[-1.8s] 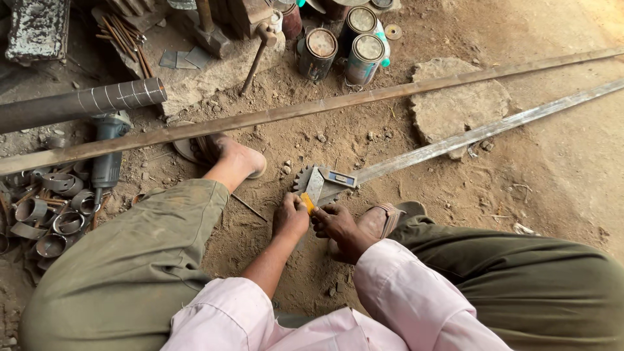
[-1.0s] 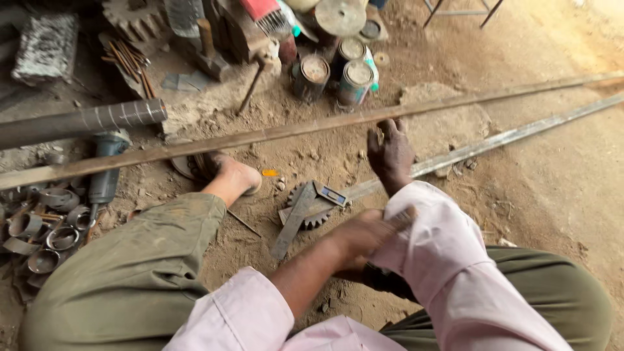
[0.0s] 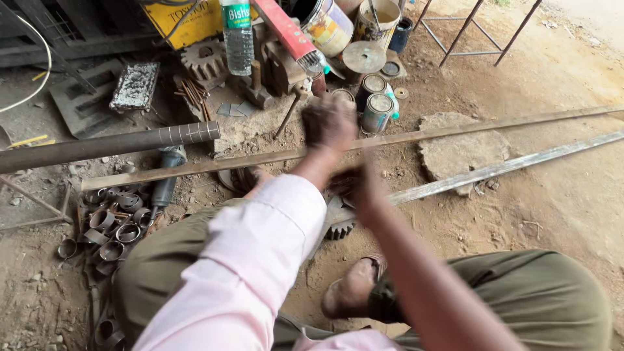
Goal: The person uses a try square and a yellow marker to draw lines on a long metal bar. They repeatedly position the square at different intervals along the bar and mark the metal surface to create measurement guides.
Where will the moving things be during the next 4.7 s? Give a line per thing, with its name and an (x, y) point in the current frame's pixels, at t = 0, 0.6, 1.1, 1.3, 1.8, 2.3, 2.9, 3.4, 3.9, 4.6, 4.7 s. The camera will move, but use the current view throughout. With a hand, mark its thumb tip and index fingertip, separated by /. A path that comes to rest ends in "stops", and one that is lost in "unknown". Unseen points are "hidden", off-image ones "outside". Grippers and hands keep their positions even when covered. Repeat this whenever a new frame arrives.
steel try square with blue handle: (333, 213) (333, 213) (333, 213) (302, 171) (290, 45) (255, 52) hidden hidden hidden (151, 113) (148, 105)
long silver metal bar: (468, 177) (468, 177) (468, 177) (468, 177) (468, 177) (468, 177) (468, 177) (468, 177) (412, 169) (405, 180) (405, 180)
left hand: (362, 104)/(349, 95) (229, 135)/(209, 114) (308, 237)/(270, 207) (293, 223)/(268, 200) (231, 143)/(221, 119) (232, 148)/(229, 135) (256, 149)/(255, 144) (254, 150)/(254, 147) (246, 145)/(247, 144) (104, 140)/(106, 144) (105, 137)/(108, 136)
right hand: (372, 150)/(334, 178) (226, 263)/(198, 251) (325, 222)/(330, 227) (327, 224)/(334, 229) (329, 180)/(333, 172) (333, 197)/(335, 201) (339, 212)/(339, 213) (345, 209)/(347, 203) (370, 177)/(365, 181) (391, 170)/(377, 189) (390, 170)/(378, 190)

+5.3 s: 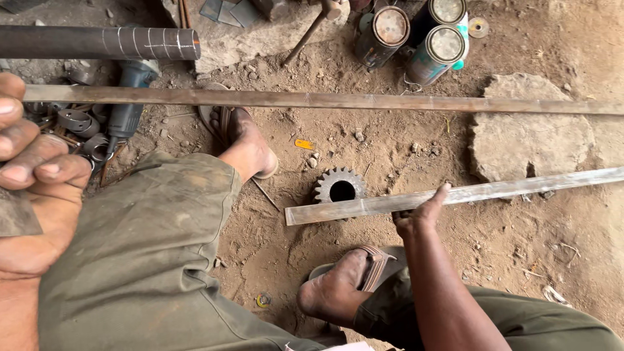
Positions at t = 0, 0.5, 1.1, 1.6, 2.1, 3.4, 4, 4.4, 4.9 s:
steel try square with blue handle: (14, 213) (22, 212) (30, 211) (31, 79) (118, 73) (433, 197) (368, 197) (373, 202) (366, 199)
long silver metal bar: (468, 193) (485, 188) (464, 188) (449, 188) (471, 180) stops
left hand: outside/(4, 122) (119, 147)/(128, 142) (35, 156)/(47, 149) (64, 118)/(66, 102) (118, 146)/(127, 128) (414, 243)/(424, 207) (353, 176)/(348, 174) (359, 186)/(363, 169) (354, 184)/(354, 174)
right hand: (450, 186)/(426, 202) (494, 199)/(456, 191) (482, 194)/(445, 188) (432, 163)/(447, 174) (308, 148)/(309, 143) (425, 234)/(409, 229) (484, 206)/(473, 205) (428, 198)/(421, 200) (442, 194)/(442, 189)

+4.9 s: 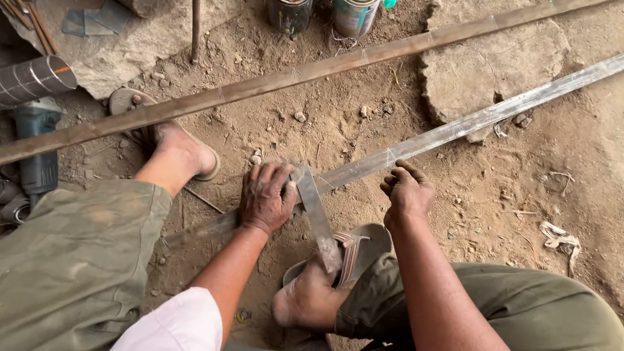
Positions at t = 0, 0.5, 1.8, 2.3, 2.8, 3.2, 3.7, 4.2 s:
small flat yellow marker: hidden (368, 160) (342, 176) (329, 171) hidden hidden hidden (317, 177)
left hand: (291, 182)/(291, 170) (298, 180)/(293, 163) (294, 179)/(289, 164) (308, 192)/(285, 163) (308, 194)/(286, 164) (309, 194)/(287, 164) (304, 194)/(283, 165) (309, 190)/(286, 160)
right hand: (397, 166)/(396, 160) (368, 168)/(370, 162) (333, 171)/(337, 169) (333, 176)/(333, 175) (313, 191)/(326, 192) (315, 181)/(326, 179) (336, 183)/(344, 183) (326, 179)/(332, 181)

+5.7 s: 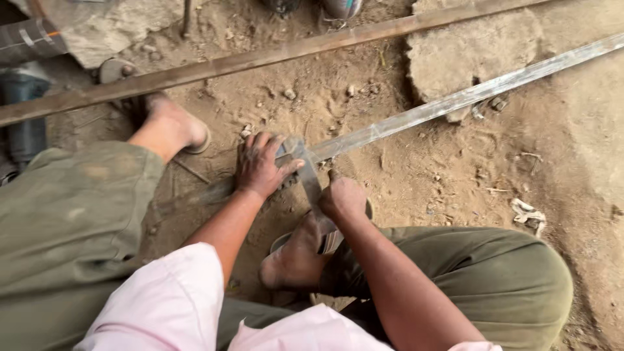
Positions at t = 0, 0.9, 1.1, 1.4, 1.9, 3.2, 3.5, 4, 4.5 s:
steel try square with blue handle: (306, 168) (477, 115) (440, 124) (337, 145) (308, 154) (306, 153) (306, 153) (306, 157) (302, 152)
small flat yellow marker: (331, 175) hidden hidden hidden hidden (320, 135) (321, 138) (325, 144) (328, 149)
long silver metal bar: (414, 116) (428, 117) (426, 114) (422, 114) (410, 107) stops
left hand: (303, 165)/(282, 138) (268, 188)/(257, 162) (226, 189)/(228, 166) (241, 185)/(224, 139) (295, 145)/(282, 133) (303, 151)/(278, 130) (299, 151)/(276, 133) stops
right hand: (330, 190)/(332, 176) (435, 146)/(447, 141) (414, 154)/(424, 148) (332, 178)/(344, 166) (305, 183)/(313, 176) (322, 138)/(324, 141) (312, 150)/(320, 156) (310, 154)/(320, 155) (329, 152)/(333, 153)

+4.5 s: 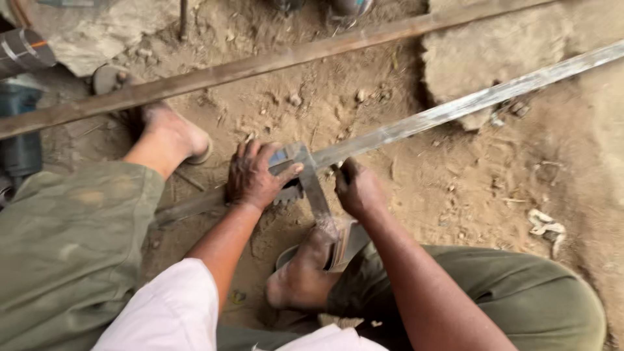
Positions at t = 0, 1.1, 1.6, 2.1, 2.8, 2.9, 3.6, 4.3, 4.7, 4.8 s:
steel try square with blue handle: (307, 174) (308, 171) (308, 171) (307, 170) (308, 175) (307, 177) (309, 167) (484, 140) (386, 141) (344, 147)
small flat yellow marker: (335, 169) (320, 156) (321, 155) (316, 155) (318, 170) (318, 172) (320, 184) (484, 168) (394, 163) (354, 166)
long silver metal bar: (424, 120) (424, 120) (424, 120) (424, 120) (424, 120) (424, 120) (424, 120) (412, 129) (430, 119) (422, 116)
left hand: (301, 169)/(278, 148) (305, 168)/(281, 145) (306, 167)/(280, 145) (306, 167)/(281, 145) (302, 169)/(279, 147) (307, 171)/(282, 149) (302, 172)/(270, 140) (289, 199)/(254, 159) (249, 205)/(211, 153) (262, 179)/(226, 137)
right hand: (336, 173)/(341, 173) (323, 163)/(328, 165) (323, 163)/(328, 166) (315, 160)/(323, 163) (325, 160)/(331, 165) (315, 157)/(326, 161) (318, 183)/(321, 183) (475, 171)/(476, 170) (389, 164)/(387, 168) (355, 169)/(353, 171)

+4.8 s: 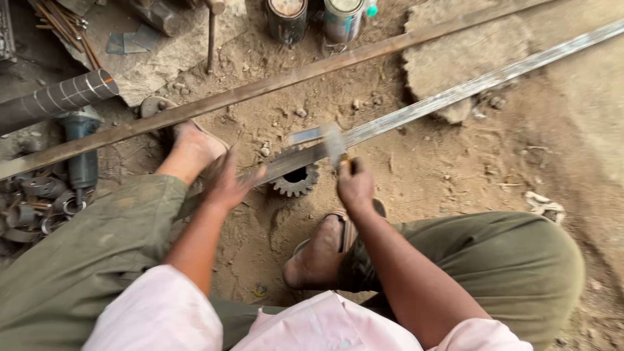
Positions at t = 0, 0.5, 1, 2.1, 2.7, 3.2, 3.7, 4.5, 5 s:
steel try square with blue handle: (333, 144) (305, 160) stops
small flat yellow marker: (344, 160) (317, 179) (313, 176) (312, 175) (310, 144) hidden hidden hidden (310, 144)
left hand: (265, 176)/(234, 144) (296, 153)/(279, 148) (293, 150)/(280, 140) (295, 149)/(278, 140) (299, 155)/(275, 141) stops
right hand: (344, 162)/(344, 165) (317, 179)/(320, 184) (311, 178)/(316, 180) (311, 177)/(315, 180) (311, 148)/(318, 151) (311, 159)/(320, 159) (302, 146)/(311, 150) (327, 157)/(332, 161) (312, 148)/(319, 154)

